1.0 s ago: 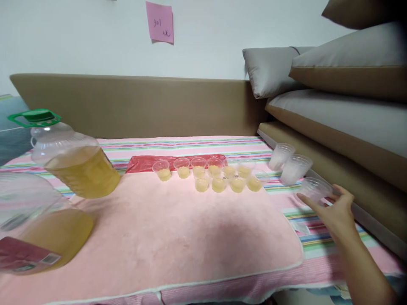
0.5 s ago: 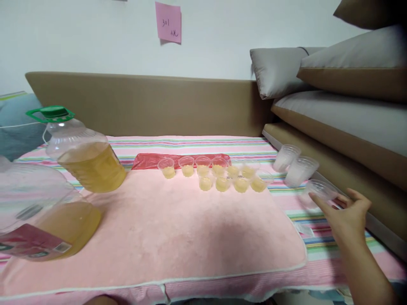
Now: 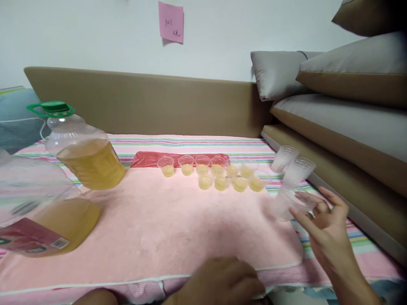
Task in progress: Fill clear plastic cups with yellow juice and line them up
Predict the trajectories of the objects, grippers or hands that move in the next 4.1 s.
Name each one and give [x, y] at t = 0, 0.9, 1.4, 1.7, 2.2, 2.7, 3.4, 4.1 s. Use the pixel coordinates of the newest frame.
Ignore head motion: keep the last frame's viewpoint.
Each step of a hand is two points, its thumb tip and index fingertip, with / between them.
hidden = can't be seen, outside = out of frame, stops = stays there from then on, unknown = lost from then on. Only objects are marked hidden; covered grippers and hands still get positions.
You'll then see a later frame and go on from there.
short stack of clear plastic cups: [293, 204] [199, 211] [199, 213] [205, 215] [249, 206] [324, 201] [319, 198] [304, 201]
empty clear plastic cup: hidden hidden hidden [197, 213] [175, 198] [186, 211] stops
right hand: [289, 211]/[321, 191] [206, 221]/[220, 194] [206, 221]/[217, 196] [206, 220]/[217, 195] [242, 202]/[269, 183] [314, 196]/[363, 202] [303, 195]/[340, 197] [279, 195]/[303, 184]

